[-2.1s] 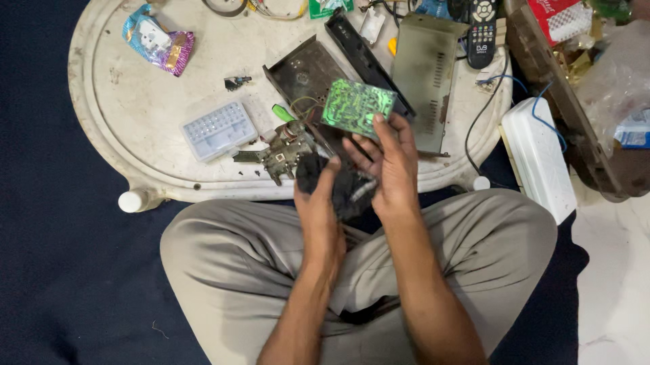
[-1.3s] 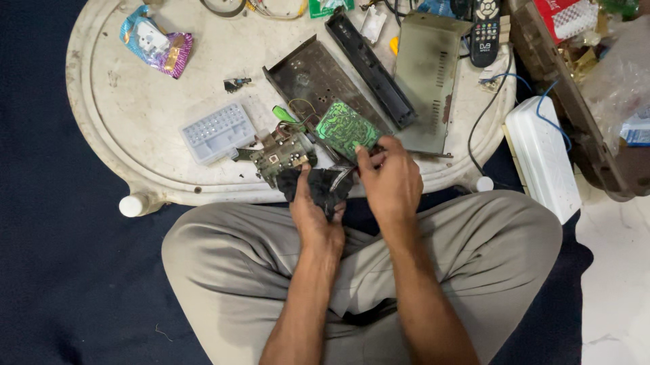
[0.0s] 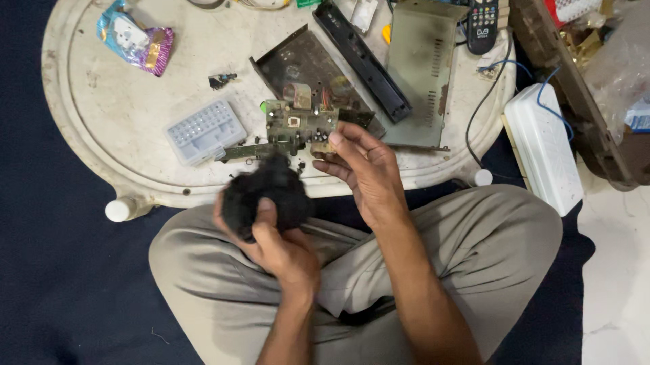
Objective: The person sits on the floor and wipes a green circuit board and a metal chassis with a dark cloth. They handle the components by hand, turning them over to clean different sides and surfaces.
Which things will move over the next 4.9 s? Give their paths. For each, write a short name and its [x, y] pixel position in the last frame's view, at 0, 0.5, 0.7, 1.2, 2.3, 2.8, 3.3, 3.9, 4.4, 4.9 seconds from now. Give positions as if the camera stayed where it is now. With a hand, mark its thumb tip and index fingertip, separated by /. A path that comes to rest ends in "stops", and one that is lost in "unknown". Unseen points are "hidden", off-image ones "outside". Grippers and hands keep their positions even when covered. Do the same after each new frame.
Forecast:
dark cloth: [266, 198] [320, 153] [302, 151] [289, 156] [323, 149] [331, 150] [328, 155] [256, 173] [268, 167] [320, 156]
dusty main circuit board with connectors: [302, 128] [318, 124] [318, 132] [318, 139] [319, 132] [314, 133] [309, 134] [320, 151] [324, 141] [325, 133]
left hand: [263, 205]/[235, 183] [312, 187]/[324, 134] [296, 179]/[300, 129] [284, 190]/[281, 150] [321, 170]/[326, 150] [322, 177]/[330, 150] [315, 171]/[323, 144] [246, 171]/[240, 161] [277, 179]/[258, 150] [319, 174]/[329, 145]
right hand: [338, 139]/[331, 131] [346, 142]/[339, 127] [341, 141]/[335, 129] [340, 139]/[336, 127] [351, 142]/[348, 131] [346, 145]/[345, 129] [345, 146]/[345, 131] [361, 140]/[352, 136] [366, 137]/[357, 131] [357, 141]/[354, 126]

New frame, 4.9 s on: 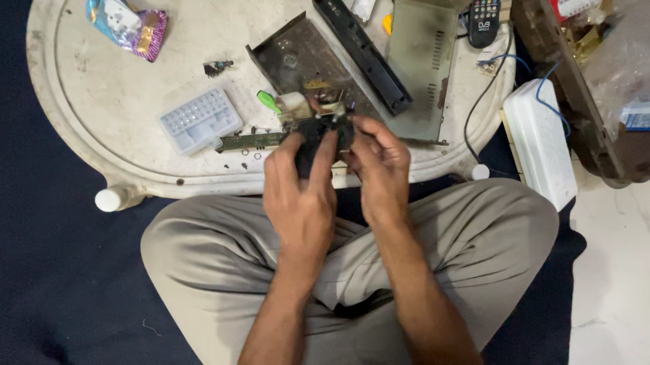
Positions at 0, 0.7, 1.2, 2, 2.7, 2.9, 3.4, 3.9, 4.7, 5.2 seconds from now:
dark cloth: [317, 145] [310, 157] [343, 156] [342, 153] [298, 158] [289, 170] [345, 152] [335, 157] [184, 208] [290, 135]
green rectangular circuit board: [337, 100] [337, 100] [337, 100] [337, 100] [337, 100] [337, 100] [337, 100] [337, 100] [340, 78] [354, 86]
dusty main circuit board with connectors: [321, 122] [320, 128] [321, 126] [319, 127] [328, 129] [318, 129] [294, 134] [292, 124] [319, 123] [321, 123]
left hand: [316, 164]/[327, 133] [325, 177]/[305, 158] [347, 184]/[343, 153] [345, 179]/[339, 150] [294, 158]/[286, 146] [282, 172]/[268, 159] [344, 189]/[327, 155] [323, 175]/[309, 142] [186, 215]/[143, 206] [304, 158]/[282, 131]
right hand: [354, 130]/[351, 115] [358, 130]/[354, 122] [359, 134]/[357, 120] [359, 128]/[358, 113] [357, 125]/[352, 123] [355, 131]/[358, 108] [356, 126]/[344, 115] [347, 133]/[349, 125] [363, 128]/[358, 120] [350, 137]/[351, 128]

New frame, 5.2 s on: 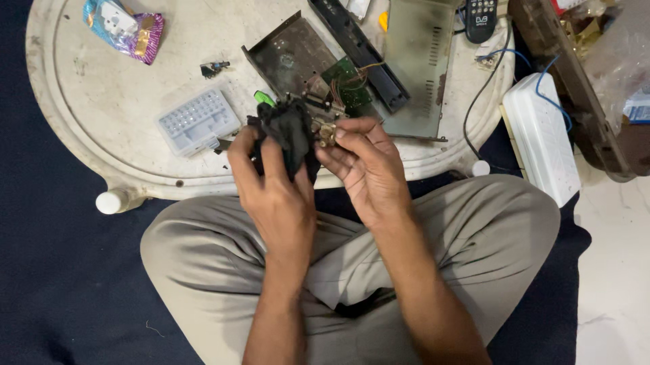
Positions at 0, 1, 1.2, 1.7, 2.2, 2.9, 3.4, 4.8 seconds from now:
dark cloth: [284, 137] [254, 169] [249, 164] [269, 147] [278, 154] [266, 163] [295, 179] [301, 146]
dusty main circuit board with connectors: [317, 124] [304, 114] [310, 112] [315, 118] [328, 116] [316, 123] [339, 126] [345, 128]
narrow green circuit board with ribbon cable: [227, 146] hidden hidden hidden [251, 96] [251, 82] [265, 85] [281, 83]
left hand: [300, 160]/[276, 133] [241, 167]/[235, 149] [222, 168]/[227, 142] [274, 166]/[251, 142] [282, 159]/[261, 148] [274, 146]/[269, 136] [300, 169]/[302, 156] [304, 166]/[292, 137]
right hand: [346, 137]/[347, 129] [341, 150]/[348, 128] [344, 151]/[353, 126] [337, 147]/[353, 132] [348, 144]/[363, 136] [333, 143]/[363, 92] [327, 140]/[358, 85] [348, 137]/[365, 95]

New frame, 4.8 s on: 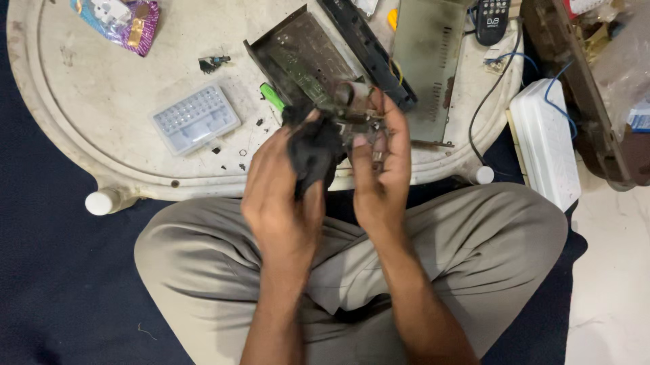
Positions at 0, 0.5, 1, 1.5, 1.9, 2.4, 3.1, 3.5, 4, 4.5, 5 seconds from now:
dark cloth: [313, 149] [302, 151] [304, 150] [308, 150] [291, 147] [291, 156] [312, 184] [340, 161] [310, 195] [330, 166] [339, 195]
dusty main circuit board with connectors: [355, 130] [352, 138] [356, 137] [353, 142] [344, 142] [344, 145] [351, 148] [367, 157] [352, 155] [360, 164] [354, 166]
left hand: [315, 170]/[305, 140] [312, 156]/[301, 135] [297, 140]/[302, 127] [320, 138]/[303, 123] [299, 154]/[276, 122] [295, 159]/[269, 129] [315, 187]/[312, 154] [333, 188]/[341, 149] [314, 190]/[310, 169] [327, 184]/[330, 140] [335, 218]/[338, 173]
right hand: [359, 139]/[378, 96] [362, 142]/[381, 99] [360, 142]/[383, 103] [356, 148]/[376, 110] [354, 148]/[376, 102] [358, 149]/[369, 105] [366, 148]/[383, 112] [361, 157]/[375, 129] [366, 151]/[382, 133] [356, 169]/[368, 143] [361, 169]/[377, 149]

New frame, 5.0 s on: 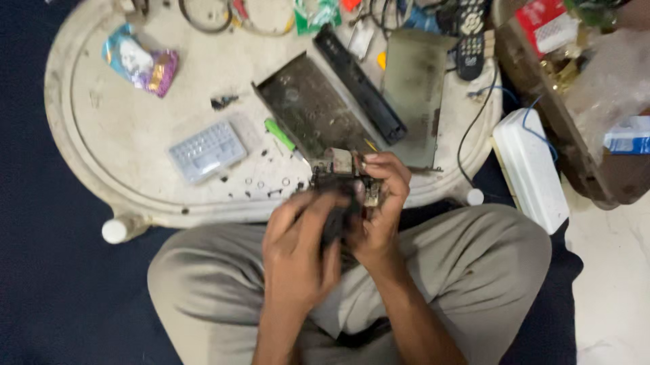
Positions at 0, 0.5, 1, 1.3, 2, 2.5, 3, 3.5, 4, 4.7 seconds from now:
dark cloth: [336, 208] [333, 183] [325, 170] [285, 205] [322, 194] [312, 210] [315, 227] [312, 217] [311, 210] [320, 216]
dusty main circuit board with connectors: [350, 182] [363, 185] [354, 185] [350, 179] [360, 182] [336, 195] [345, 206] [334, 188] [328, 184] [343, 186]
narrow green circuit board with ribbon cable: [317, 127] [317, 127] [317, 127] [317, 127] [317, 127] [317, 127] [317, 127] [328, 117] [312, 107] [301, 108]
left hand: [333, 230]/[335, 187] [326, 203]/[327, 174] [319, 193]/[320, 156] [278, 191]/[271, 182] [335, 170]/[306, 148] [318, 207]/[294, 181] [325, 210]/[313, 185] [301, 180]/[301, 176] [312, 177]/[303, 171] [317, 181]/[314, 164]
right hand: [358, 185]/[371, 166] [363, 181]/[375, 169] [361, 180]/[376, 168] [364, 180]/[382, 169] [354, 184]/[364, 166] [343, 182]/[343, 173] [340, 190]/[336, 186] [334, 188]/[338, 176] [331, 191]/[341, 185] [336, 190]/[344, 166]

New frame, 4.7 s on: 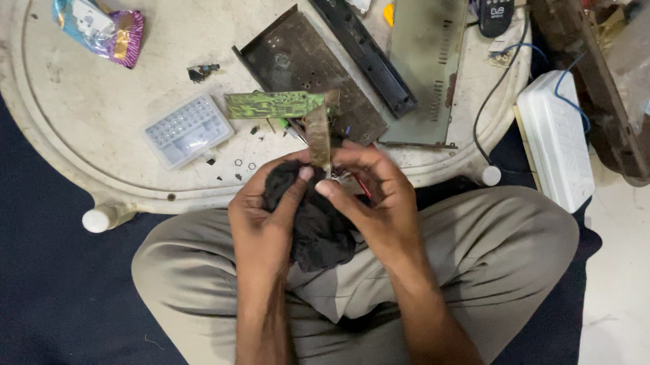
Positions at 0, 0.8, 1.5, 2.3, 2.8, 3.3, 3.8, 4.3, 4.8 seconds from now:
dark cloth: [312, 216] [300, 224] [254, 233] [325, 211] [286, 192] [323, 188] [311, 180] [338, 202] [346, 200]
dusty main circuit board with connectors: [337, 182] [328, 187] [321, 190] [319, 178] hidden hidden hidden hidden hidden
narrow green circuit board with ribbon cable: [274, 104] [273, 132] [287, 147] [298, 110] [278, 112] [320, 115] [308, 119] [306, 133] [333, 123]
left hand: [307, 177]/[305, 158] [305, 174]/[297, 175] [232, 204]/[212, 192] [321, 214]/[329, 168] [293, 200]/[258, 163] [311, 190]/[312, 146] [305, 181]/[291, 147] [338, 209]/[327, 181] [336, 219]/[356, 172]
right hand: [329, 188]/[338, 160] [337, 191]/[336, 176] [359, 204]/[355, 170] [355, 200]/[352, 168] [355, 187]/[355, 149] [352, 195]/[344, 167] [361, 190]/[352, 160] [371, 195]/[365, 137] [376, 209]/[363, 146]

